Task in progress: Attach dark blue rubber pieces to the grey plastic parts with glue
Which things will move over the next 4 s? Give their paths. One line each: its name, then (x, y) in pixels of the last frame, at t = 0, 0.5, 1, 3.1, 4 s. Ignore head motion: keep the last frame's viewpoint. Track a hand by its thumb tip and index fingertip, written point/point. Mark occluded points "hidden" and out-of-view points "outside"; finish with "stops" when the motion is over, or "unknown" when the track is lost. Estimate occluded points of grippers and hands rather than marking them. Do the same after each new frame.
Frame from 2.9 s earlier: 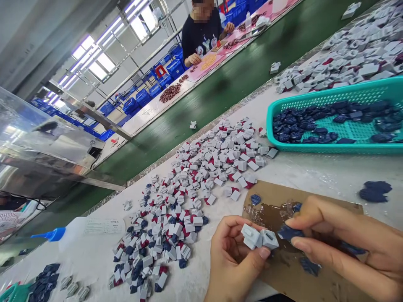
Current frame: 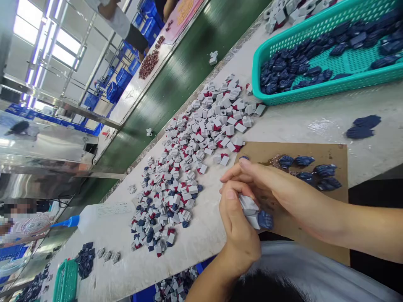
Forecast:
grey plastic part: (149, 132) (149, 132) (139, 143) (246, 207) (247, 214)

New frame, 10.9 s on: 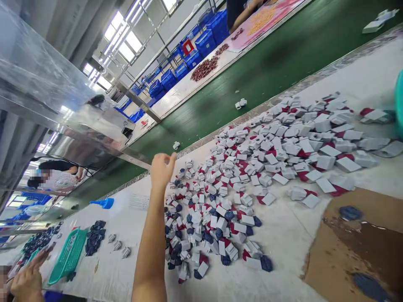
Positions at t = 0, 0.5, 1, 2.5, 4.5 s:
grey plastic part: (176, 145) (168, 148) (184, 124) outside outside
left hand: (175, 155)/(174, 159) (170, 142)/(171, 145) (190, 118)/(184, 124) outside/(360, 288) outside

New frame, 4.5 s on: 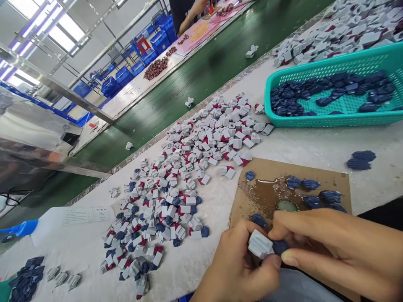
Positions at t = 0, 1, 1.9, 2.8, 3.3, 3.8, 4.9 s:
grey and red plastic part: (189, 102) (189, 102) (189, 102) (189, 102) (147, 128) (206, 211) (248, 219)
left hand: (278, 255)/(271, 245) (213, 210)/(223, 205) outside (147, 163)/(137, 153) (150, 129)/(148, 130) (203, 192)/(211, 195) (251, 233)/(238, 218)

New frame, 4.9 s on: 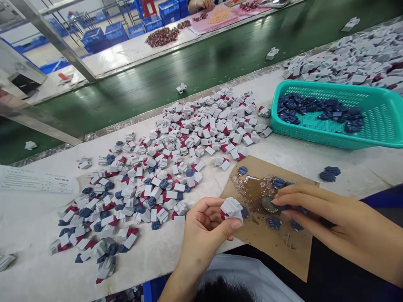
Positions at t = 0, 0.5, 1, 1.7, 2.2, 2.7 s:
grey and red plastic part: (232, 210) (231, 206) (229, 211) (236, 216) (251, 228) (247, 225)
dark blue rubber piece: (281, 206) hidden hidden (268, 203) (281, 222) (269, 225)
left hand: (242, 221)/(228, 206) (242, 214)/(228, 203) (242, 219)/(228, 195) (258, 227)/(241, 208) (279, 247)/(255, 218) (271, 233)/(258, 220)
right hand: (287, 212)/(272, 203) (285, 215)/(275, 211) (277, 210)/(282, 217) (277, 207)/(280, 211) (294, 221)/(278, 227) (272, 217)/(268, 225)

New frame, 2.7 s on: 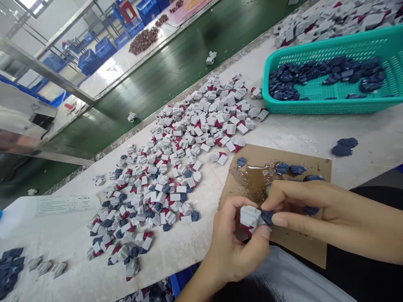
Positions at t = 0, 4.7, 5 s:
grey and red plastic part: (132, 117) (232, 201) (242, 199)
left hand: (270, 225)/(258, 213) (242, 206)/(233, 205) (249, 204)/(241, 204)

